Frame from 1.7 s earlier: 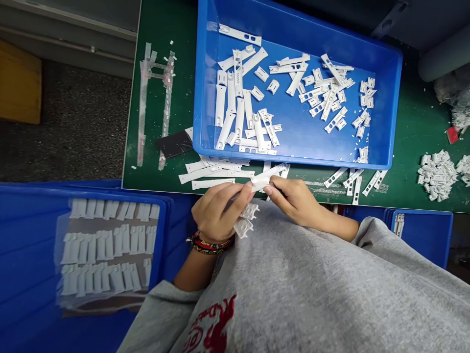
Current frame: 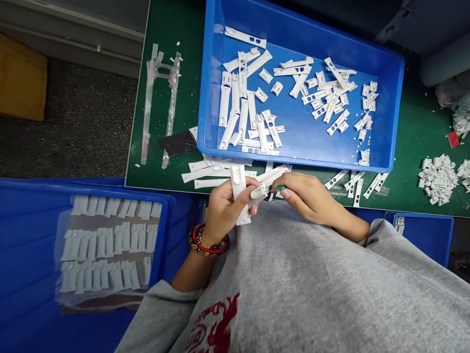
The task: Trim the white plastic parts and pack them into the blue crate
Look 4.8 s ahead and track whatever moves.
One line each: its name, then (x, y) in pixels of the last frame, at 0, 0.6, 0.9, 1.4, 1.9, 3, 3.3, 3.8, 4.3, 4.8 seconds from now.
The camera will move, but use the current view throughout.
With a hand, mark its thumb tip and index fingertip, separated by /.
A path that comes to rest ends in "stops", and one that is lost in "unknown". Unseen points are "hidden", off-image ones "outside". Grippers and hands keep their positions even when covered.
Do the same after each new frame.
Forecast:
green-handled trimming knife: (279, 187) (280, 191) (279, 185) (280, 196) (281, 199) (282, 193) (289, 184) (297, 196) (280, 193) (279, 195)
bundle of white plastic parts: (239, 191) (236, 192) (238, 191) (240, 195) (241, 197) (243, 181) (257, 174) (270, 176) stops
left hand: (255, 186)/(258, 189) (253, 191)/(258, 195) (253, 189)/(257, 193) (258, 197)/(260, 193) (262, 196)/(266, 198) (253, 183)/(255, 199) (253, 178)/(253, 169) (262, 189)/(265, 192) (263, 202)/(265, 199) (264, 201)/(265, 197)
right hand: (281, 194)/(270, 195) (273, 198)/(266, 190) (285, 187)/(270, 189) (268, 201)/(280, 206) (272, 203)/(284, 207) (273, 198)/(286, 200) (275, 188)/(289, 191) (282, 197)/(289, 201) (288, 200)/(268, 198) (283, 200)/(268, 197)

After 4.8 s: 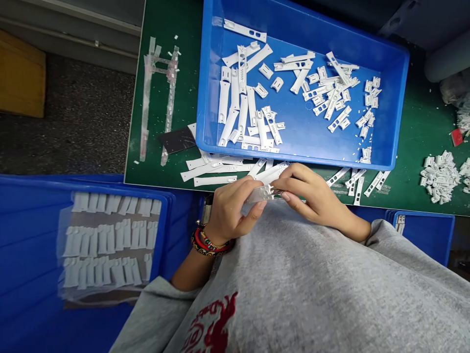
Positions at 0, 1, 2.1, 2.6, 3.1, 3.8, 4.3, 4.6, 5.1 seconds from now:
green-handled trimming knife: (278, 192) (280, 196) (284, 201) (285, 205) (332, 175) (313, 171) stops
white plastic strip part: (258, 195) (262, 195) (254, 212) (254, 209) (242, 186) (193, 138) (198, 161) hidden hidden
left hand: (263, 199)/(264, 195) (267, 199)/(268, 190) (260, 196)/(255, 240) (257, 193)/(254, 230) (248, 189)/(233, 198) (210, 153)/(200, 153) (201, 171)/(198, 175) (250, 184)/(250, 175) (269, 184)/(262, 168)
right hand: (282, 197)/(267, 195) (268, 201)/(283, 207) (267, 211)/(285, 211) (266, 215)/(284, 213) (310, 177)/(305, 174) (289, 185)/(290, 174) (278, 185)/(287, 168) (272, 184)/(284, 164) (265, 183)/(278, 163)

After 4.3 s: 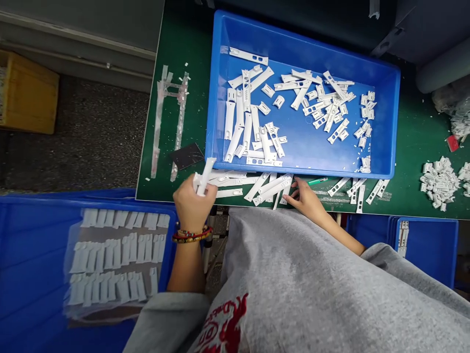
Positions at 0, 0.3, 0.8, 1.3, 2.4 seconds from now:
bundle of white plastic parts: (270, 188) (272, 189) (274, 187) (283, 188) (291, 202)
left hand: (209, 185)/(207, 189) (255, 195)/(255, 186) (274, 195)/(266, 180) (276, 198)/(275, 184) (285, 193)/(290, 184)
right hand: (283, 196)/(290, 178) (277, 195)/(287, 175) (270, 194)/(282, 174) (271, 198)/(278, 184) (276, 203)/(286, 181)

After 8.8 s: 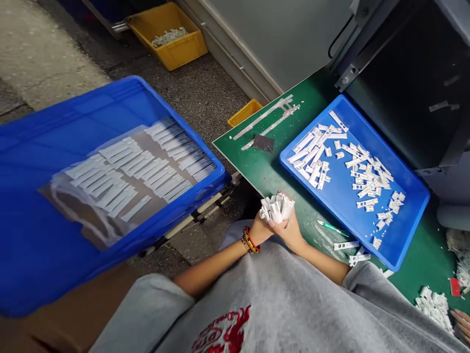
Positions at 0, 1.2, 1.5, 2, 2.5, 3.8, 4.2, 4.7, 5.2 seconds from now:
bundle of white plastic parts: (277, 209) (148, 243) (147, 237) (78, 274) outside outside outside (0, 297) outside
white plastic strip part: hidden hidden (143, 216) (158, 188) (116, 203) (125, 216) (124, 215) (110, 217) (110, 217)
left hand: (289, 216)/(290, 201) (178, 250)/(191, 229) (174, 235)/(186, 227) (97, 263)/(117, 250) outside/(23, 291) outside outside (6, 289)/(37, 274) outside/(6, 285)
right hand: (266, 224)/(280, 193) (134, 256)/(136, 223) (142, 223)/(152, 215) (149, 171)/(167, 177) (112, 187)/(136, 186) (142, 215)/(136, 209) (138, 215)/(140, 209) outside outside/(35, 266)

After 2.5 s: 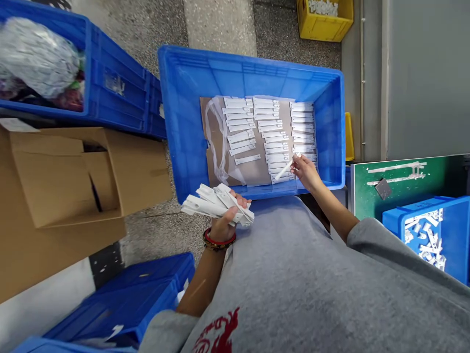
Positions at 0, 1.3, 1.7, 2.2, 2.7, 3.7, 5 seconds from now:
bundle of white plastic parts: (217, 204) (190, 190) (188, 189) (210, 187) (205, 192) (182, 200) (198, 160)
white plastic strip part: (286, 168) (244, 159) stops
white plastic strip part: hidden hidden hidden hidden (236, 199) (244, 167) hidden
left hand: (237, 207)/(233, 197) (205, 190)/(212, 181) (204, 188)/(210, 180) (227, 189)/(225, 183) (224, 190)/(222, 184) (204, 197)/(197, 192) (213, 161)/(207, 159)
right hand: (293, 156)/(294, 159) (251, 165)/(248, 157) (248, 163)/(248, 158) (215, 183)/(217, 174) (241, 195)/(249, 187) (252, 170)/(253, 164) (237, 151)/(242, 144)

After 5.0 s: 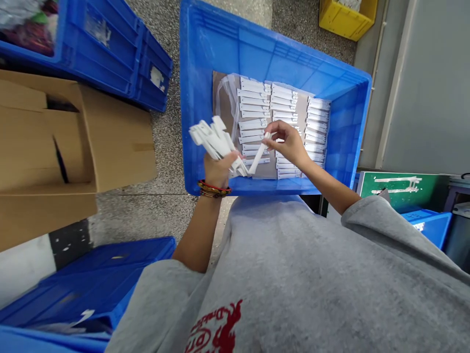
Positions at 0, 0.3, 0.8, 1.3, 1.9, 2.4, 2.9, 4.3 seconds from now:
bundle of white plastic parts: (217, 145) (200, 148) (200, 148) (204, 148) (207, 148) hidden hidden (214, 148)
white plastic strip part: (259, 155) (258, 166) (256, 167) (255, 166) (251, 161) hidden hidden hidden
left hand: (235, 149)/(226, 145) (223, 148)/(214, 146) (222, 149)/(215, 147) (227, 150)/(219, 146) (227, 148)/(221, 146) unknown
right hand: (261, 141)/(266, 135) (263, 165)/(269, 162) (265, 166)/(269, 161) (264, 168)/(262, 161) (265, 112)/(264, 108) (249, 84)/(246, 83) (248, 94)/(247, 92) (248, 126)/(249, 123)

